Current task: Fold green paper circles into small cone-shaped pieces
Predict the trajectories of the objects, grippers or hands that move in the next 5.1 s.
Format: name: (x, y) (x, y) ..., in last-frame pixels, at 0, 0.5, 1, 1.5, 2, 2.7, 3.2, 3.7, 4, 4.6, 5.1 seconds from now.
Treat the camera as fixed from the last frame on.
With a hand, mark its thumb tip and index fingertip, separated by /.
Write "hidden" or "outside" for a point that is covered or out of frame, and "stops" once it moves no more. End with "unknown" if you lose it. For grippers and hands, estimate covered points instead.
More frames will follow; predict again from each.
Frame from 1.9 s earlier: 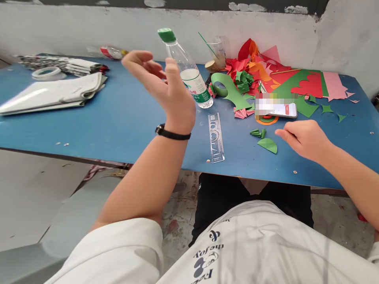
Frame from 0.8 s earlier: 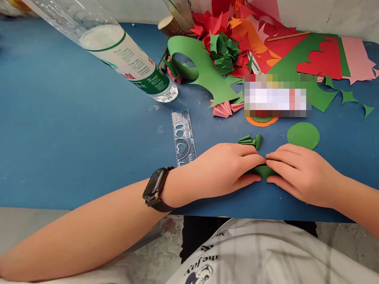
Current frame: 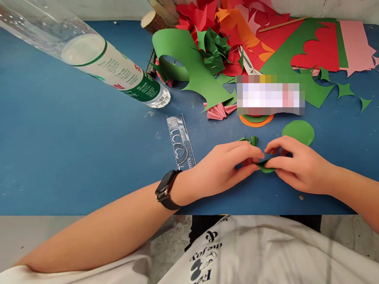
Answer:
green paper circle: (266, 166) (274, 158) (271, 162) (268, 158) (266, 165) (264, 164) (266, 165) (265, 165) (264, 170) (261, 166) (262, 164)
left hand: (255, 165)/(261, 162) (259, 164)/(260, 165) (250, 161)/(264, 168) (249, 160)/(262, 161) (251, 162)/(264, 169) (252, 162)/(263, 163) (252, 166)/(265, 168) (268, 185)/(270, 164) (265, 169)/(255, 160) (262, 170)/(257, 160) (266, 167)/(260, 160)
right hand: (276, 165)/(265, 169) (272, 174)/(271, 161) (273, 167)/(265, 164) (282, 155)/(270, 159) (280, 162)/(266, 171) (280, 162)/(274, 167) (276, 164)/(275, 171) (281, 162)/(273, 170) (282, 167)/(272, 177) (273, 167)/(273, 164) (268, 166)/(279, 149)

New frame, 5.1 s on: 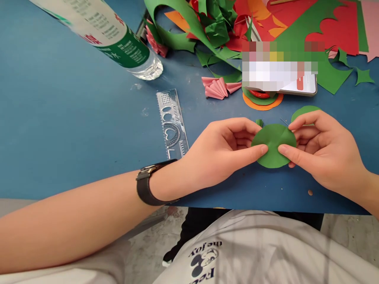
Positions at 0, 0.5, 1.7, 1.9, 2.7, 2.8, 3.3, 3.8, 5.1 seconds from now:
green paper circle: (274, 145) (269, 139) (279, 141) (278, 142) (279, 148) (280, 150) (278, 149) (281, 152) (274, 158)
left hand: (275, 152)/(268, 144) (266, 143)/(261, 115) (272, 155)/(277, 154) (275, 164)/(275, 143) (271, 156)/(263, 155) (272, 157)/(270, 157) (266, 157)/(271, 158) (271, 157)/(273, 155) (266, 150)/(276, 140)
right hand: (278, 152)/(292, 132) (293, 149)/(284, 146) (286, 147)/(290, 146) (283, 151)/(292, 135) (281, 152)/(284, 142) (282, 152)/(283, 143) (284, 152)/(281, 142) (285, 155)/(285, 144) (278, 156)/(279, 151)

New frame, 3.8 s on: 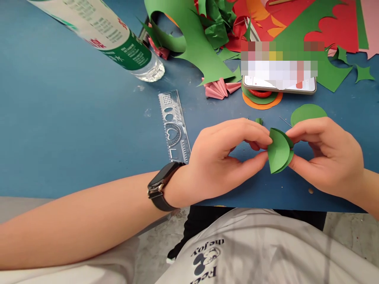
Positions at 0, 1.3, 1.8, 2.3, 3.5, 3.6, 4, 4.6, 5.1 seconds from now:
green paper circle: (280, 150) (273, 156) (275, 164) (278, 167) (282, 151) (281, 151) (280, 151) (273, 155) (270, 153)
left hand: (270, 155)/(272, 152) (265, 148)/(275, 137) (273, 153)/(276, 143) (275, 160)/(279, 161) (274, 157)/(269, 152) (274, 156)/(272, 156) (274, 154)/(273, 153) (267, 154)/(270, 154) (261, 149)/(261, 154)
right hand: (284, 153)/(284, 142) (278, 154)/(278, 149) (282, 156)/(278, 164) (283, 156)/(282, 170) (277, 166)/(284, 138) (281, 153)/(285, 138) (278, 151)/(284, 138) (279, 153)/(269, 144) (276, 156)/(280, 167)

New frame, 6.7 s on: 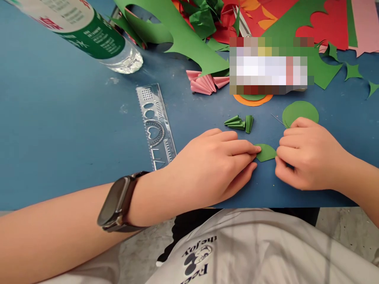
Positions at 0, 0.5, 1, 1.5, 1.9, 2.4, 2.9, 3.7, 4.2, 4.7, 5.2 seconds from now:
green paper circle: (265, 152) (268, 155) (268, 157) (262, 148) (259, 132) (261, 159) (249, 144) (246, 146) (245, 145) (244, 142) (246, 145)
thin metal needle: (277, 118) (277, 118) (274, 126) (273, 131) (300, 91) hidden (262, 142) (271, 127) (266, 129) (261, 131) (263, 132)
left hand: (253, 164)/(252, 163) (259, 158)/(265, 151) (261, 158)/(261, 162) (264, 149)/(263, 142) (269, 141)/(262, 118) (269, 167)/(254, 162) (268, 158)/(250, 150) (271, 165)/(258, 159) (273, 168)/(255, 163) (272, 158)/(255, 160) (269, 159)/(257, 161)
right hand: (275, 153)/(290, 167) (281, 124)/(284, 130) (280, 128)/(283, 132) (279, 130)/(280, 136) (302, 98)/(298, 103) (279, 131)/(285, 126) (262, 139)/(275, 129) (253, 145)/(270, 135) (255, 141)/(267, 140) (260, 138)/(265, 138) (259, 146)/(267, 137)

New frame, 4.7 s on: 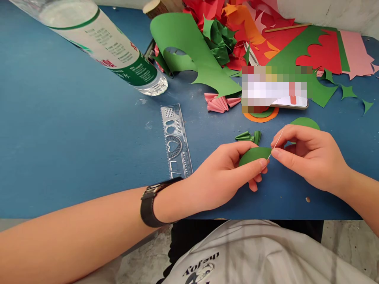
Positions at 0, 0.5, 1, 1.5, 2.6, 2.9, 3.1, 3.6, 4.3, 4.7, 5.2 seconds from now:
green paper circle: (255, 155) (257, 158) (254, 160) (255, 156) (256, 161) (257, 164) (255, 165) (257, 157) (256, 162) (257, 164) (259, 164)
thin metal needle: (274, 148) (276, 149) (277, 150) (271, 156) (272, 163) (274, 164) (288, 161) (274, 157) (286, 160) (292, 161) (279, 161)
left hand: (281, 170)/(264, 172) (278, 171)/(267, 173) (278, 177)/(265, 173) (274, 171)/(266, 175) (273, 178)/(270, 173) (274, 178)/(270, 179) (268, 171)/(269, 174) (278, 170)/(272, 169) (284, 176)/(274, 174) (273, 172)/(273, 178) (278, 178)/(272, 179)
right hand: (269, 152)/(274, 152) (269, 159)/(275, 151) (271, 155)/(277, 155) (272, 166)/(272, 161) (270, 170)/(274, 169) (266, 181)/(278, 176) (264, 183)/(280, 174) (271, 175)/(277, 167) (265, 182)/(282, 174) (266, 185)/(284, 179) (268, 186)/(276, 178)

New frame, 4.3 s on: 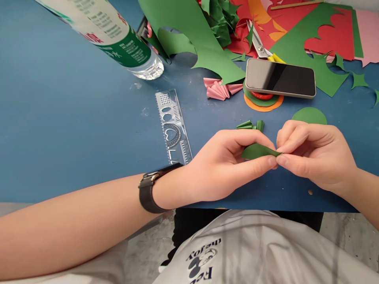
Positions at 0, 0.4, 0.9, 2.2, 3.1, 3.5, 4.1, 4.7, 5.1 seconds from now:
green paper circle: (259, 151) (259, 154) (262, 154) (258, 152) (262, 143) (260, 144) (262, 146) (261, 154) (259, 150)
thin metal needle: (292, 150) (299, 151) (285, 150) hidden (297, 118) (293, 121) (305, 120) (300, 140) (301, 130)
left hand: (288, 167)/(277, 165) (277, 162)/(276, 169) (281, 169)/(275, 170) (276, 161)/(275, 163) (283, 159)/(276, 158) (279, 156)/(274, 158) (277, 155)/(273, 158) (277, 164)/(275, 171) (281, 163)/(269, 166)
right hand: (269, 173)/(288, 165) (269, 176)/(290, 170) (272, 177)/(281, 168) (273, 162)/(286, 167) (272, 149)/(283, 148) (263, 154)/(282, 152) (275, 146)/(286, 152) (275, 157)/(288, 166) (270, 151)/(289, 160)

